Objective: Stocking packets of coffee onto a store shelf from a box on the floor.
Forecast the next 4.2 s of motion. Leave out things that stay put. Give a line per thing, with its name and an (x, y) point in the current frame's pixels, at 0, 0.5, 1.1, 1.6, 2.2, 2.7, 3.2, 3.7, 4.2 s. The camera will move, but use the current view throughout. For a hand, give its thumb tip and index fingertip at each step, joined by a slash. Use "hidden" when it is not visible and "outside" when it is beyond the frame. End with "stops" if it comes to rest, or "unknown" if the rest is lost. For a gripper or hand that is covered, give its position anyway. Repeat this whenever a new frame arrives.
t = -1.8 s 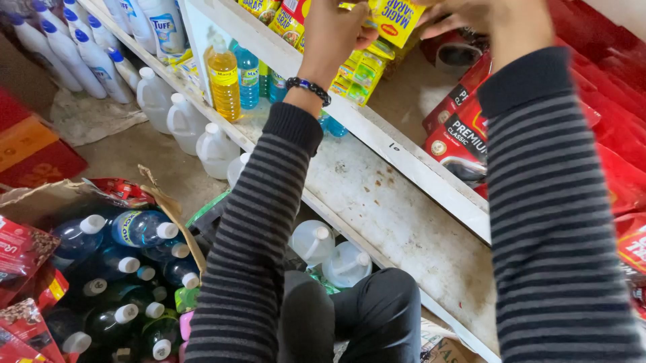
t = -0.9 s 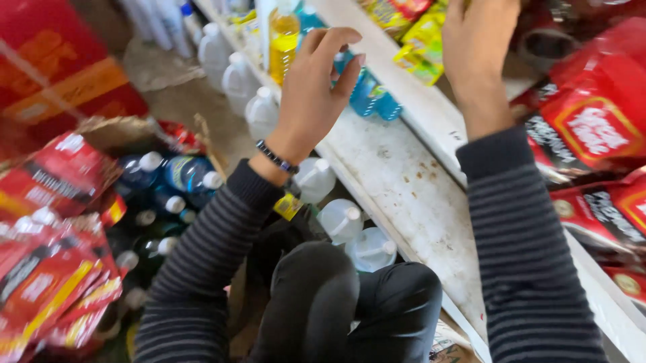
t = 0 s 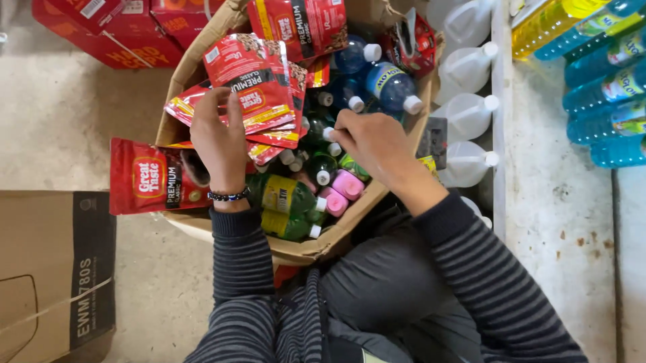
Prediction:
red Great Taste coffee pouch: (250, 83) (250, 83) (272, 90) (328, 105) (351, 90) (363, 96) (364, 82) (373, 100) (368, 111)
left hand: (235, 95)/(228, 92) (241, 107)/(223, 87) (255, 107)/(250, 87) (308, 127)/(291, 89) (335, 114)/(343, 113) (359, 132)/(361, 121) (362, 137)/(359, 115) (362, 128)/(366, 117) (358, 125)/(366, 121)
right hand: (336, 134)/(342, 130) (320, 142)/(306, 111) (335, 127)/(322, 103) (375, 74)/(377, 71) (367, 116)/(367, 117) (372, 136)/(373, 125) (375, 137)/(374, 121) (386, 121)/(379, 124) (388, 116)/(379, 126)

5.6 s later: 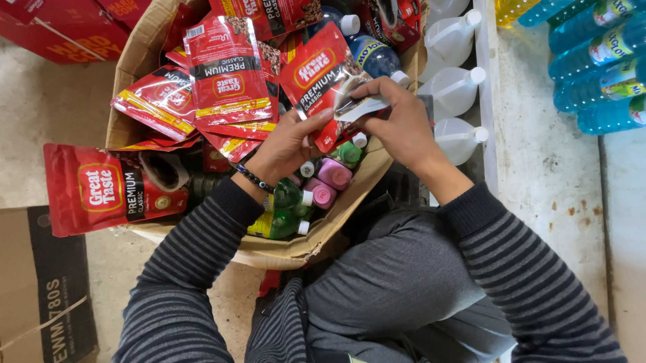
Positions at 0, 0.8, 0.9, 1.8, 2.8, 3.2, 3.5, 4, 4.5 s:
red Great Taste coffee pouch: (325, 86) (338, 98) (338, 94) (352, 80) (603, 88) outside outside outside outside
left hand: (326, 110)/(329, 103) (332, 119)/(340, 116) (334, 121)/(341, 117) (337, 126)/(321, 92) (519, 127)/(517, 100) outside outside outside outside
right hand: (358, 121)/(357, 96) (359, 119)/(370, 107) (363, 118)/(372, 106) (380, 110)/(377, 101) (645, 124)/outside outside unknown

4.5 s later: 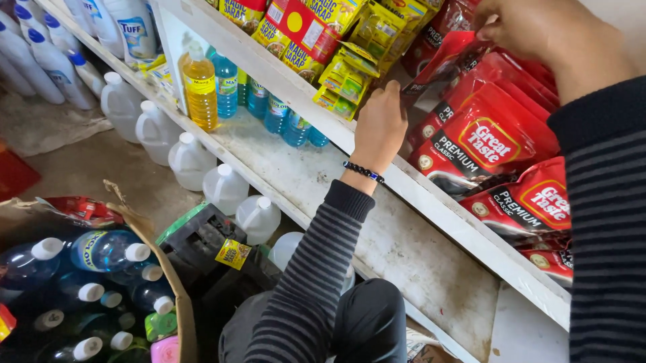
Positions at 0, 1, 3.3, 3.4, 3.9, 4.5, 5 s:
left hand: (397, 102)/(395, 90) (420, 97)/(416, 81) (347, 124)/(348, 88) (292, 171)/(289, 142) outside outside outside
right hand: (483, 33)/(478, 20) (494, 29)/(500, 21) (359, 56)/(362, 40) (304, 123)/(296, 103) outside outside outside

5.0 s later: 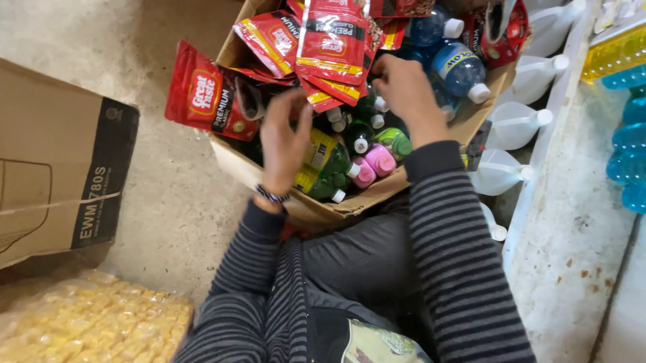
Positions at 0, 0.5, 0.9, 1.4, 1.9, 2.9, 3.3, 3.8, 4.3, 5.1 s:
red Great Taste coffee pouch: (333, 36) (345, 41) (352, 42) (407, 28) (433, 59) (436, 49) (431, 55) (448, 55) (444, 62) (444, 68)
left hand: (307, 107)/(300, 92) (324, 38)/(320, 20) (318, 21)/(317, 9) (370, 8)/(364, 5) (418, 44)/(417, 30) (430, 71)/(422, 37) (417, 73)/(424, 34) (418, 56)/(428, 35) (428, 50)/(433, 30) (429, 62)/(434, 41)
right hand: (376, 82)/(378, 69) (366, 73)/(375, 56) (385, 57)/(383, 41) (458, 12)/outside (446, 75)/(441, 60) (448, 70)/(458, 59) (453, 66)/(451, 81) (501, 67)/(478, 46) (482, 63)/(473, 62) (480, 61)/(473, 57)

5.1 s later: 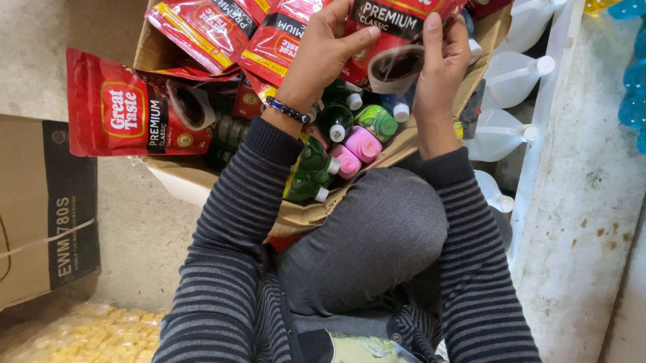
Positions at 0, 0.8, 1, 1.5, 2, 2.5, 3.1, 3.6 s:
red Great Taste coffee pouch: (396, 35) (388, 51) (383, 54) (367, 36) (366, 27) (378, 29) stops
left hand: (379, 30)/(381, 3) (375, 17)/(383, 6) (372, 14)/(379, 6) outside outside (374, 17)/(375, 8) (374, 16)/(377, 10) (379, 25)/(380, 15)
right hand: (436, 20)/(427, 16) (423, 25)/(419, 14) (417, 27)/(413, 19) (419, 27)/(408, 25) (408, 38)/(397, 36) (416, 36)/(414, 34) (417, 36)/(410, 26) (445, 32)/(447, 26)

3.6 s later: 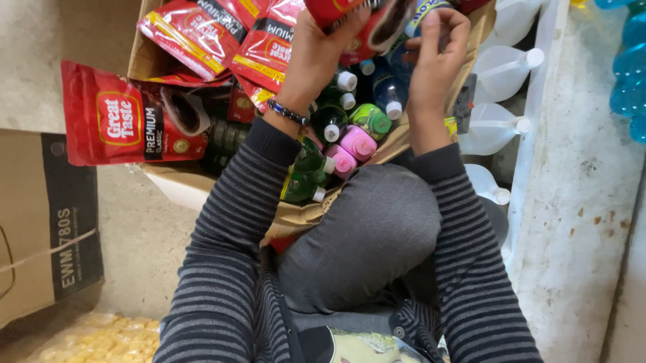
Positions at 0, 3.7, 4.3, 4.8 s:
red Great Taste coffee pouch: (358, 22) outside hidden hidden
left hand: (363, 17)/(364, 6) outside outside outside

